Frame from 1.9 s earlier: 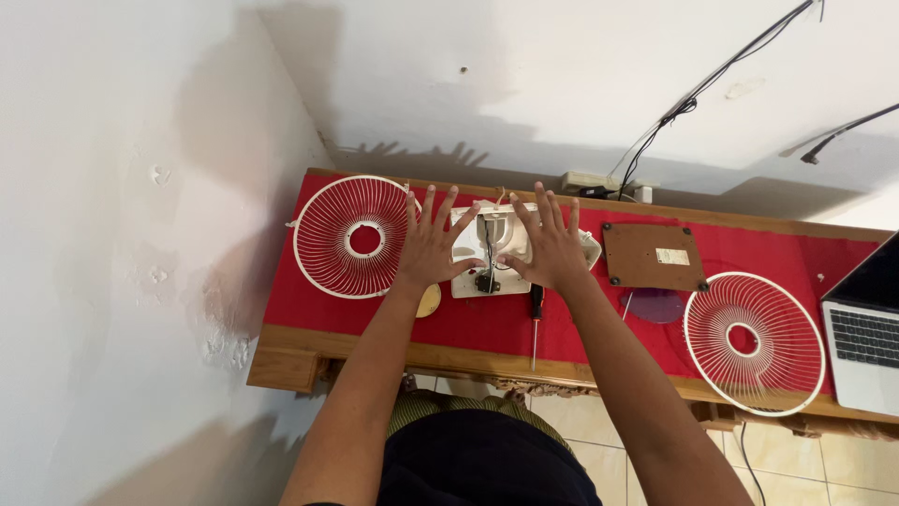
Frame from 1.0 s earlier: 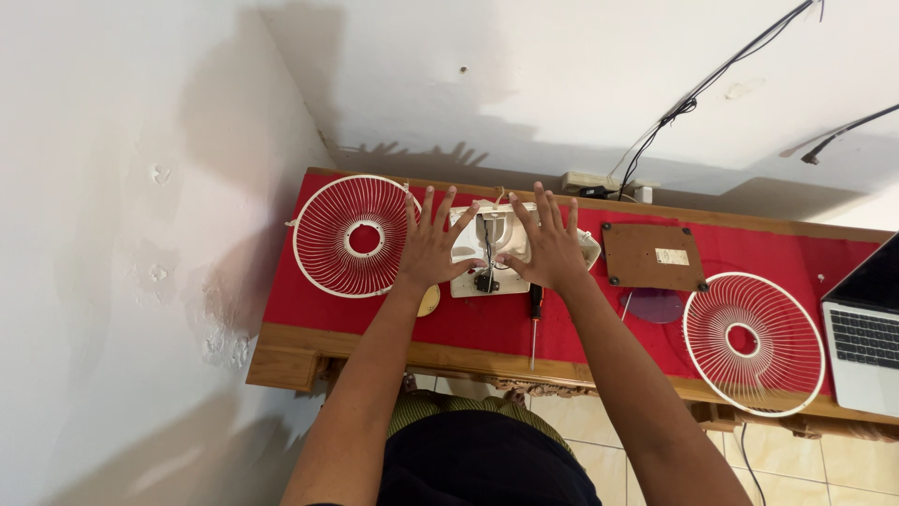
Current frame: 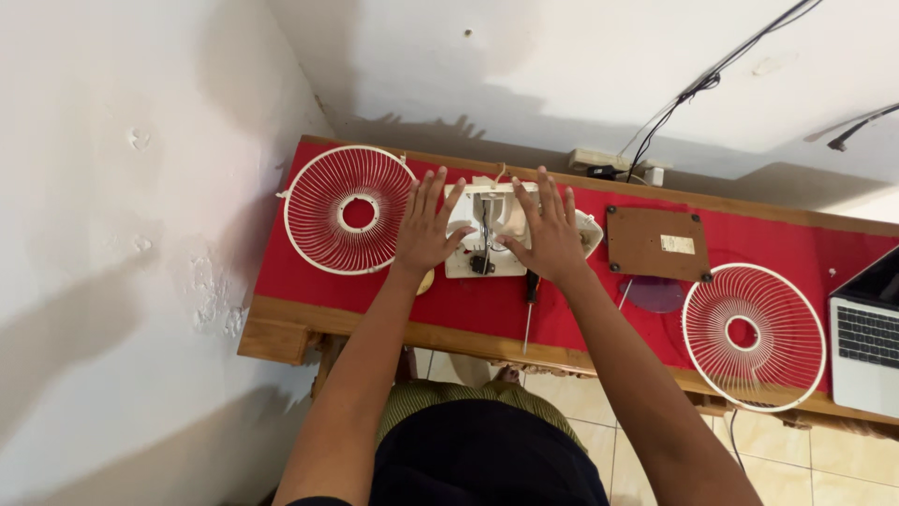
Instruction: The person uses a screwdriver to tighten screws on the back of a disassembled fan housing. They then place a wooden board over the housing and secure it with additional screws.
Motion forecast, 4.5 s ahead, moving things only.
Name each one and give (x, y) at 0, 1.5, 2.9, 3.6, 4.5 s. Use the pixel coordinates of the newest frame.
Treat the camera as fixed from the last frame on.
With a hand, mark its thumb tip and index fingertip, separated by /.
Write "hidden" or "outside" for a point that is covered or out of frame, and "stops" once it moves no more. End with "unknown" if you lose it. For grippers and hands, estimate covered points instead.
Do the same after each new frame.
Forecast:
small black switch with wires: (482, 263) (484, 260) (476, 248) stops
left hand: (475, 229)/(461, 180) (464, 245)/(453, 216) (477, 247)/(459, 224) (475, 252)/(462, 226) (470, 252)/(458, 217)
right hand: (497, 240)/(517, 181) (486, 268)/(496, 264) (484, 255)/(485, 253) (475, 265)/(482, 245) (476, 256)/(481, 244)

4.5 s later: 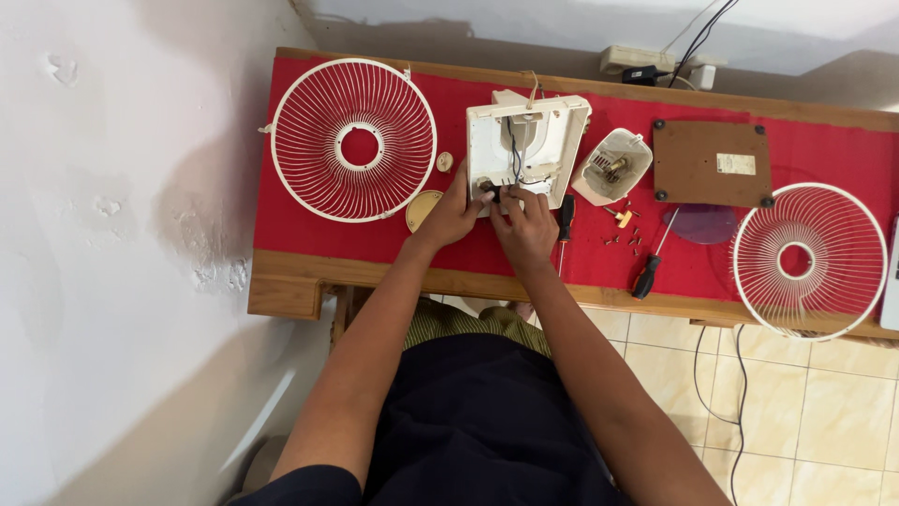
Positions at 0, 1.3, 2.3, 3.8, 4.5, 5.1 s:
right hand: (497, 202)/(503, 189) (498, 203)/(516, 198) (505, 216)/(509, 194) (612, 250)/(618, 241) (605, 246)/(609, 244) (597, 249)/(611, 223)

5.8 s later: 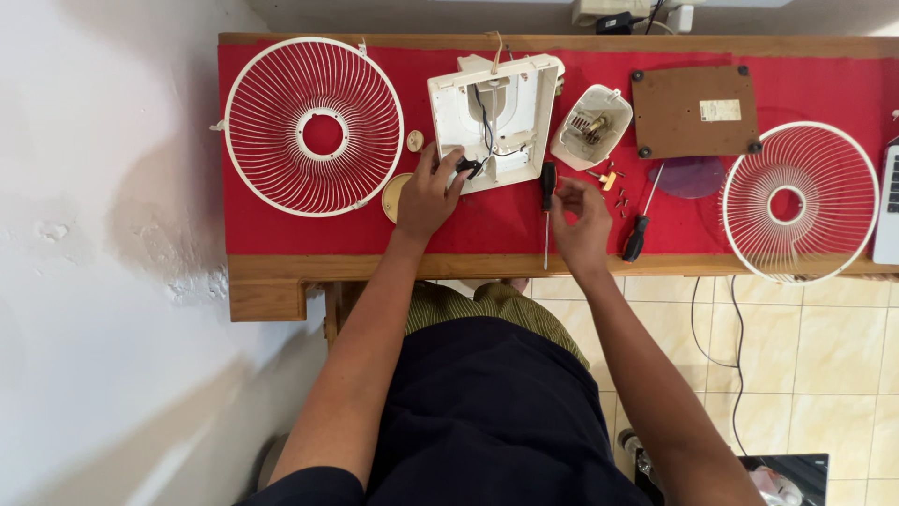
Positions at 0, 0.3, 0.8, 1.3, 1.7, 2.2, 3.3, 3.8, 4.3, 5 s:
small screw: hidden (525, 206) (525, 230) (564, 245) (591, 221) (601, 220) (488, 184) hidden hidden hidden
right hand: (556, 197)/(565, 180) (534, 197)/(544, 184) (524, 236)/(534, 225) (565, 251)/(576, 242) (597, 227)/(595, 213) (605, 227)/(602, 214) (492, 189)/(505, 175) (486, 182)/(498, 174) (480, 204)/(493, 174) (479, 201)/(494, 173)

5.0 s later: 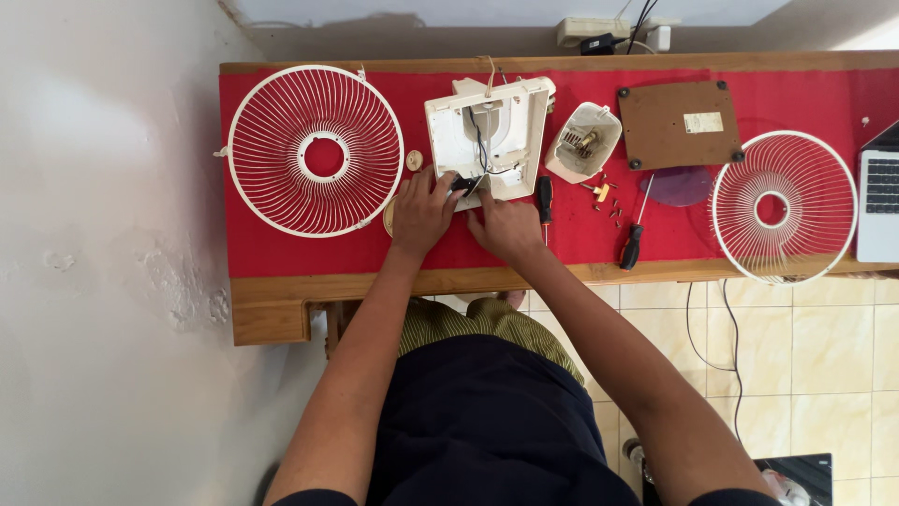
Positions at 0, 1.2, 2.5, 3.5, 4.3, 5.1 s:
right hand: (471, 217)/(484, 190) (474, 206)/(479, 200) (476, 201)/(475, 195) (477, 199)/(488, 201) (478, 193)/(481, 193) (485, 194)/(479, 189)

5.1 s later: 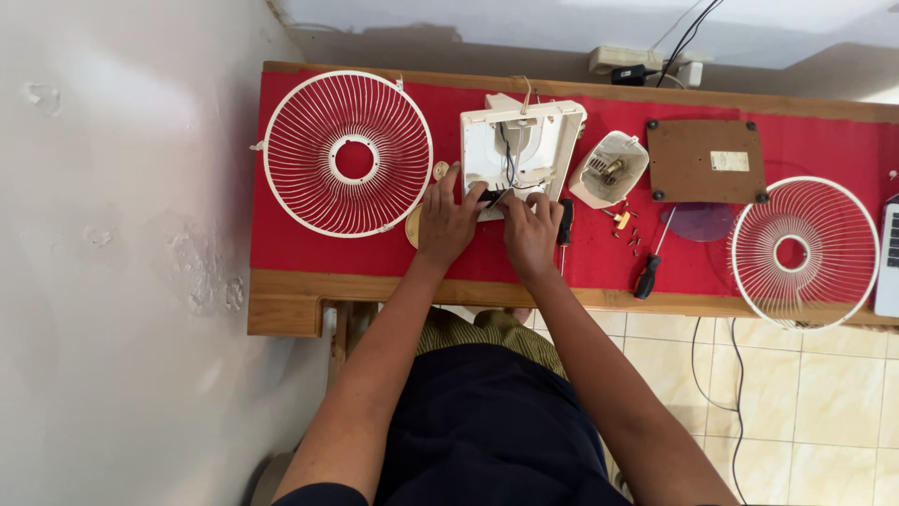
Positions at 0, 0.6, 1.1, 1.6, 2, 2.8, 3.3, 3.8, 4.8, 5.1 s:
black and orange screwdriver: (565, 239) (567, 229) (573, 273) (552, 260) stops
black and orange screwdriver: (655, 257) (655, 257) (655, 257) (655, 257) (657, 257) (528, 256) (527, 255) (526, 257) (515, 259) (516, 257)
right hand: (510, 208)/(504, 202) (551, 227)/(579, 215) (593, 280)/(595, 280) (556, 274)/(574, 275) (637, 271)/(675, 266) (531, 278)/(540, 264) (527, 279)/(537, 264) (525, 277)/(536, 262) (526, 270)/(505, 267) (514, 265)/(513, 272)

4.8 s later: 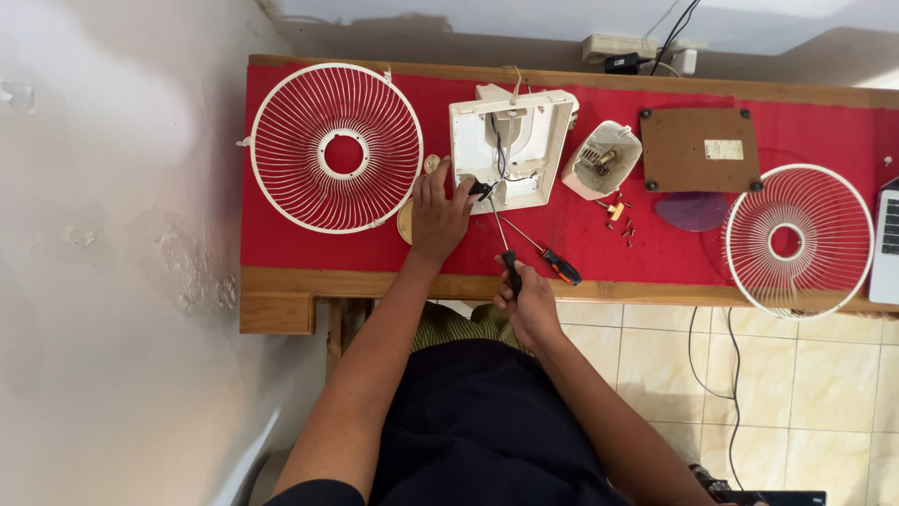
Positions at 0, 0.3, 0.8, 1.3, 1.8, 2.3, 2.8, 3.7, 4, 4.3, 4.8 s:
right hand: (519, 264)/(498, 262) (507, 259)/(506, 266) (502, 260)/(506, 262) (507, 254)/(505, 263) (503, 264)/(489, 264) (503, 264)/(505, 263) (511, 260)/(509, 265) (529, 241)/(522, 262) (512, 257)/(511, 265) (517, 252)/(507, 259) (527, 257)/(511, 254)

